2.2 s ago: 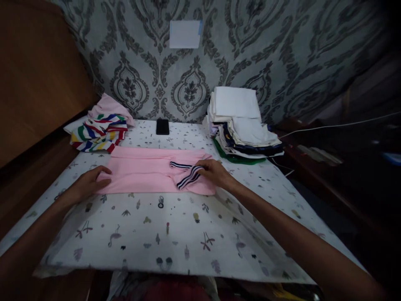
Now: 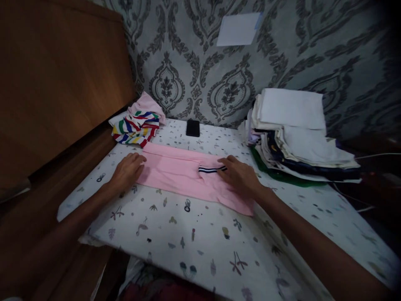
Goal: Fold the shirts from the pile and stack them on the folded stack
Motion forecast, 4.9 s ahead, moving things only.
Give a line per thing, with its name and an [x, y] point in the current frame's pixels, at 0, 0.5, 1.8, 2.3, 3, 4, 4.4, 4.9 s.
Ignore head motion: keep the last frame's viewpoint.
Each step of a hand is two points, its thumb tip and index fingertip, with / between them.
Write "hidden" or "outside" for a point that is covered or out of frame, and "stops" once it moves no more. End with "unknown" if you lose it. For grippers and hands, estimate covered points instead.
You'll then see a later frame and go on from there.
pink polo shirt with striped cuffs: [189, 176] [189, 177] [189, 175] [189, 174] [188, 174] [197, 174] [210, 178] [207, 177]
left hand: [143, 165]/[146, 164] [150, 177]/[155, 175] [140, 164]/[143, 157] [139, 152]/[142, 152] [142, 146]/[143, 149] [157, 140]/[155, 138] [198, 155]/[196, 153] [192, 149]/[195, 150]
right hand: [222, 168]/[220, 163] [226, 167]/[224, 165] [176, 196]/[169, 189] [156, 173]/[153, 171] [145, 164]/[142, 164] [156, 169]/[157, 167] [198, 184]/[199, 176] [195, 186]/[199, 173]

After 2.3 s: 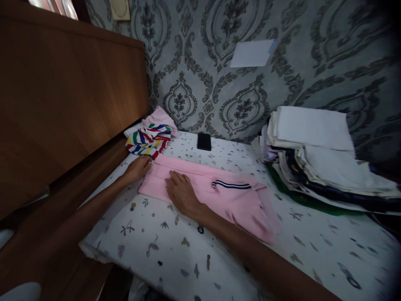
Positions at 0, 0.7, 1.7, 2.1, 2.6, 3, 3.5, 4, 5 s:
pink polo shirt with striped cuffs: [202, 191] [200, 190] [211, 192] [225, 197] [221, 195] [223, 195] [220, 195] [226, 197] [250, 206]
left hand: [151, 164]/[153, 164] [153, 158]/[154, 160] [169, 153]/[168, 151] [211, 171]/[209, 168] [204, 164]/[208, 164] [203, 163]/[206, 160] [190, 175]/[190, 167] [202, 177]/[193, 173] [260, 228]/[260, 207]
right hand: [167, 187]/[164, 184] [157, 177]/[153, 176] [169, 184]/[170, 182] [213, 203]/[213, 194] [209, 205]/[212, 191] [218, 209]/[212, 193] [208, 174]/[205, 168] [217, 167]/[211, 165] [249, 185]/[242, 173]

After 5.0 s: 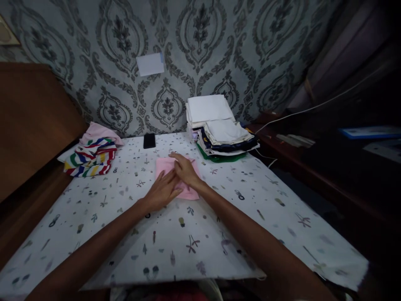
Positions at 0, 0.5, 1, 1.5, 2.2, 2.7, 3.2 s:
pink polo shirt with striped cuffs: [177, 179] [176, 180] [179, 182] [226, 125] [231, 130] hidden hidden
pale pink graphic T-shirt: [100, 133] [100, 133] [100, 133] [100, 133] [100, 133] [102, 134] [76, 109]
left hand: [183, 191]/[185, 177] [175, 207]/[184, 194] [166, 187]/[159, 188] [206, 114]/[201, 112] [177, 154]/[181, 149] [97, 129]/[92, 124] [44, 76]/[41, 72]
right hand: [173, 164]/[167, 157] [170, 163]/[167, 160] [184, 166]/[184, 161] [245, 117]/[249, 117] [208, 132]/[211, 123] unknown

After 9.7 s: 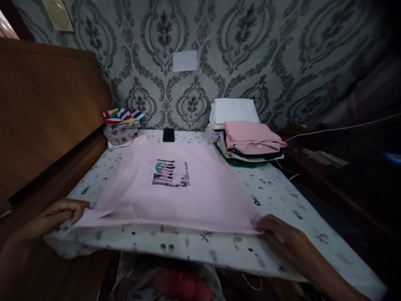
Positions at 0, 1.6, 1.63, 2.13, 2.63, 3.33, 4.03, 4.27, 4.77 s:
pale pink graphic T-shirt: [172, 184] [176, 190] [176, 190] [176, 189] [176, 190] [169, 190] [162, 185] [163, 184] [165, 181]
left hand: [83, 208]/[67, 225] [130, 152]/[129, 154] [130, 152]/[129, 153] [141, 139]/[143, 137] [145, 138]/[144, 136] [123, 158]/[119, 159] [113, 160]/[110, 158] [114, 173]/[111, 170] [98, 231]/[116, 221]
right hand: [261, 228]/[255, 231] [212, 147]/[212, 144] [213, 146]/[212, 143] [209, 147]/[210, 146] [213, 142]/[210, 143] [135, 146]/[135, 147] [132, 148]/[128, 143] [164, 165]/[163, 164] [233, 235]/[225, 223]

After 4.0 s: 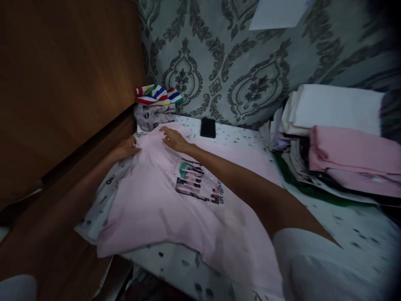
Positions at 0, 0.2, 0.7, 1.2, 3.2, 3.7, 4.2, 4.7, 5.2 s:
pale pink graphic T-shirt: [194, 192] [199, 196] [208, 200] [209, 211] [204, 202] [212, 200] [201, 198] [210, 219] [209, 225]
left hand: [141, 150]/[138, 145] [143, 171]/[139, 164] [121, 242]/[141, 232] [108, 257]/[104, 248] [271, 151]/[273, 150] [207, 156]/[207, 146] [176, 127]/[179, 126] [149, 168]/[152, 168] [142, 187]/[139, 187]
right hand: [165, 139]/[160, 132] [211, 177]/[207, 174] outside/[297, 293] outside unknown

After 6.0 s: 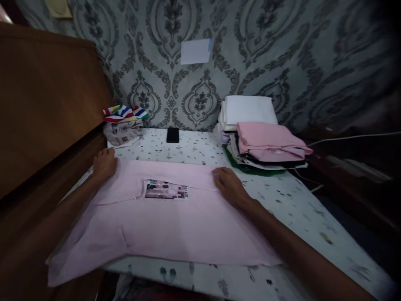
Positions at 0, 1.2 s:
pale pink graphic T-shirt: [168, 209] [160, 204]
left hand: [117, 159]/[116, 156] [202, 186]/[202, 180]
right hand: [212, 177]/[208, 175] [242, 180]/[241, 189]

